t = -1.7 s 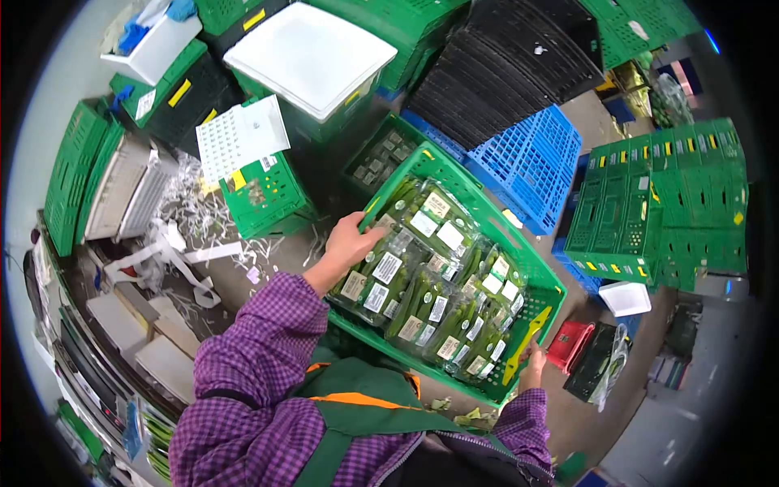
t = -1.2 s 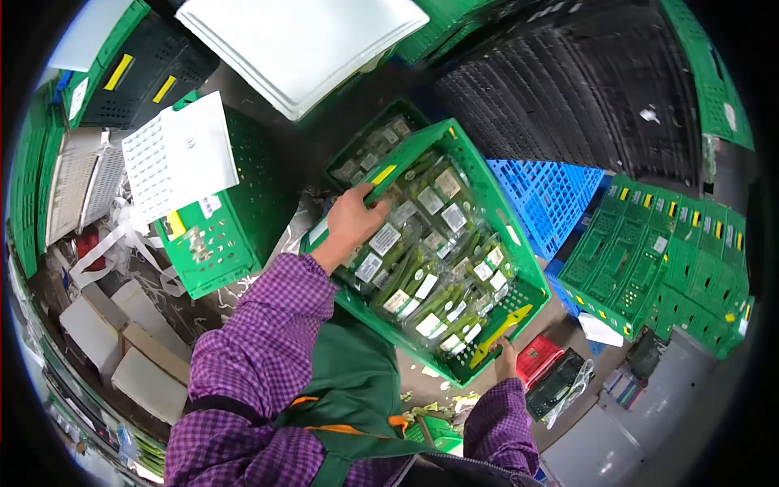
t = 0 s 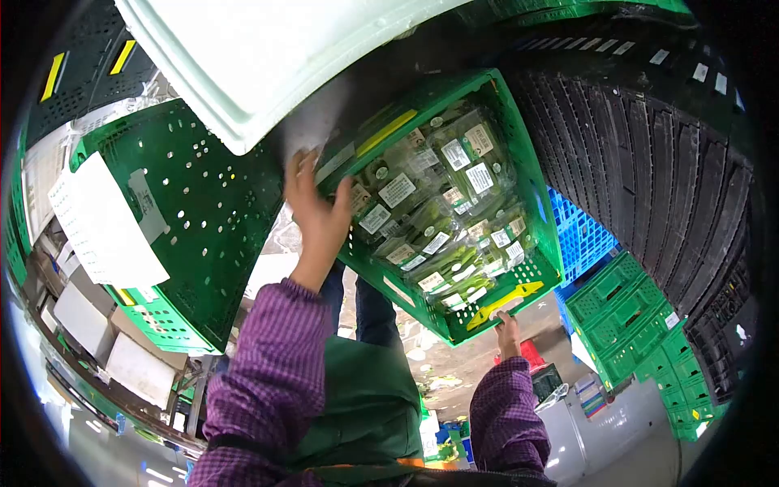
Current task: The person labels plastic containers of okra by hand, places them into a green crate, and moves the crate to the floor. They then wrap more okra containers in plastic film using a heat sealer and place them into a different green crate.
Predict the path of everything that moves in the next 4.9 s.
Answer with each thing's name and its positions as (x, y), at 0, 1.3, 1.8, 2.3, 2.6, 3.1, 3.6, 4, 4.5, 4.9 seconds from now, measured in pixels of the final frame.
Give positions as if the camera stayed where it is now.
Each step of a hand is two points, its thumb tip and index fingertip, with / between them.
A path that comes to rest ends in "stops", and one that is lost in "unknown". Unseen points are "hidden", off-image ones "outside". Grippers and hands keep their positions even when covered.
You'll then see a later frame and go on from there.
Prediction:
green crate of packed okra: (441, 209) (346, 312) (346, 312) (346, 312) (346, 312) (346, 312) (346, 312) (346, 312) hidden hidden
white foam lid: (274, 51) (297, 219) (467, 331) (459, 329) (426, 422) (354, 478) outside stops
left hand: (344, 180)/(316, 153) (333, 378)/(331, 364) (340, 422)/(338, 413) (335, 422)/(332, 413) (329, 422)/(327, 413) (327, 423)/(326, 416) (311, 430)/(311, 423) (227, 433)/(225, 424) (173, 416)/(174, 409) (96, 379)/(97, 371)
right hand: (501, 312)/(502, 309) (470, 253)/(464, 237) (507, 343)/(502, 334) (492, 331)/(495, 331) (460, 347)/(483, 329) (404, 351)/(403, 337) (339, 398)/(340, 384) (237, 404)/(247, 394) (125, 384)/(124, 374) (67, 355)/(66, 347)

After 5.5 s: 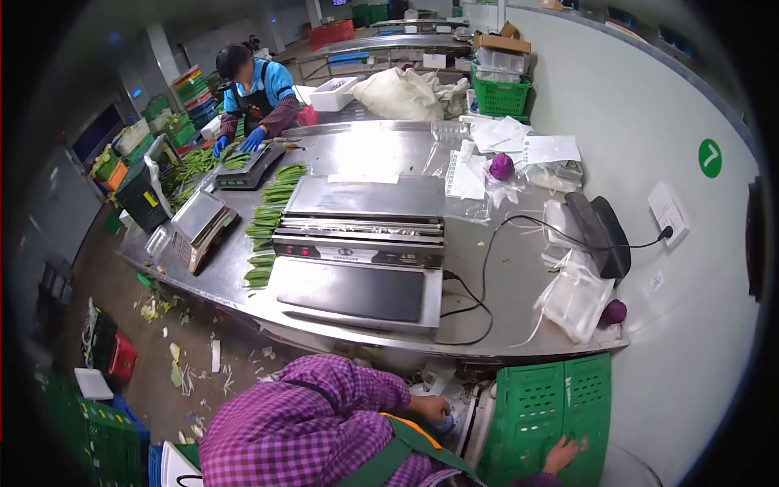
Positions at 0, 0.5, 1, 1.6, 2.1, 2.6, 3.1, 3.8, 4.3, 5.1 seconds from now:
green folding crate with yellow latches: (554, 420) (572, 441) (570, 453) (551, 454) (556, 450) (557, 451) (551, 457) (566, 437) (545, 426) (493, 321)
white paper label: hidden hidden (522, 421) (522, 421) (508, 418) (521, 457) (529, 458) (525, 460) (525, 460) hidden
left hand: (443, 421)/(446, 414) (542, 439)/(560, 433) (524, 467)/(526, 465) (546, 414)/(546, 407) (557, 400)/(560, 391) (552, 403)/(554, 395) (535, 433)/(545, 419) (540, 371)/(545, 348) (501, 364)/(496, 354) (226, 215)/(224, 214)
right hand: (564, 440)/(575, 439) (630, 432)/(639, 427) (577, 482)/(581, 481) (534, 475)/(554, 471) (522, 408)/(522, 409) (534, 457)/(537, 458) (510, 477)/(522, 465) (524, 484)/(546, 486) outside (245, 195)/(250, 196)

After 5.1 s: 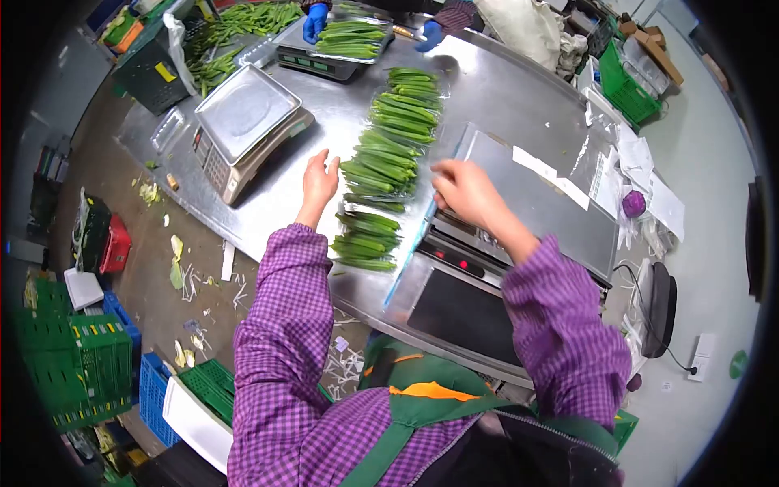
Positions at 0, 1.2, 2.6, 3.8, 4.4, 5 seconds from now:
clear plastic tray of okra: (383, 168) (542, 198) (564, 221) (564, 219) (521, 325) (472, 373)
clear plastic wrapping film: hidden hidden (535, 238) (531, 243) (524, 291) (531, 267)
left hand: (336, 157)/(326, 150) (505, 184)/(502, 182) (525, 210)/(520, 192) (552, 163)/(545, 171) (502, 291)/(493, 309) (421, 350)/(419, 360)
right hand: (438, 183)/(435, 177) (580, 205)/(575, 208) (594, 261)/(596, 254) (602, 215)/(596, 213) (556, 332)/(542, 335) (516, 387)/(512, 385)

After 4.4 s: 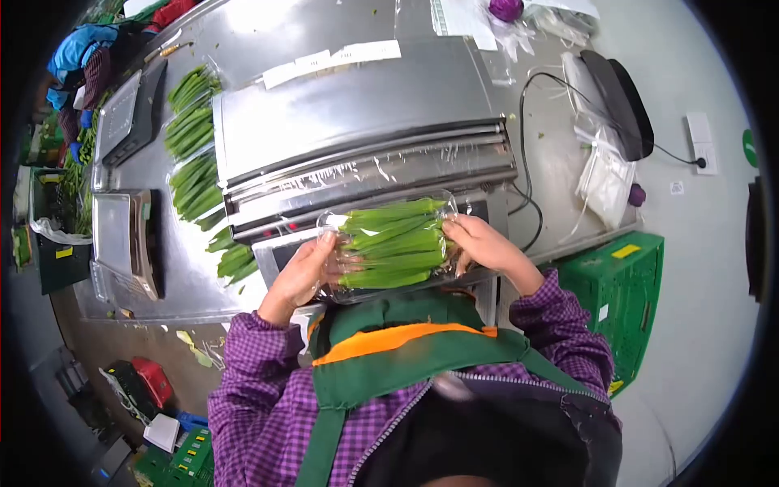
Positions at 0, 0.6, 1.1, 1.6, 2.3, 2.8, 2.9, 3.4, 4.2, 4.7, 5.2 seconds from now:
clear plastic tray of okra: (389, 246) (402, 305) (448, 339) (627, 300) hidden hidden hidden hidden hidden hidden hidden
clear plastic tray of okra: (197, 186) (197, 186) (197, 186) (197, 186) (197, 186) (192, 192) (200, 187) (168, 179) (360, 98) (360, 98) (365, 109)
clear plastic wrapping film: (389, 195) (379, 165) (379, 165) (379, 165) (379, 165) hidden hidden hidden (369, 170) (360, 103) (370, 145)
left hand: (328, 233)/(351, 246) (334, 314)/(340, 323) (386, 335)/(384, 305) (573, 321)/(582, 293) (486, 274)/(483, 258) (166, 210)/(160, 206) (171, 207)/(168, 203) (132, 220)/(134, 209) (284, 196)/(274, 186) (173, 136)/(192, 135) (294, 96)/(312, 112)
right hand: (445, 226)/(438, 235) (468, 290)/(465, 289) (475, 371)/(458, 356) (630, 322)/(629, 311) (646, 261)/(650, 259) (200, 155)/(195, 149) (202, 150)/(203, 144) (195, 125)/(193, 116) (449, 152)/(467, 148) (523, 22)/(488, 3) (424, 80)/(420, 96)

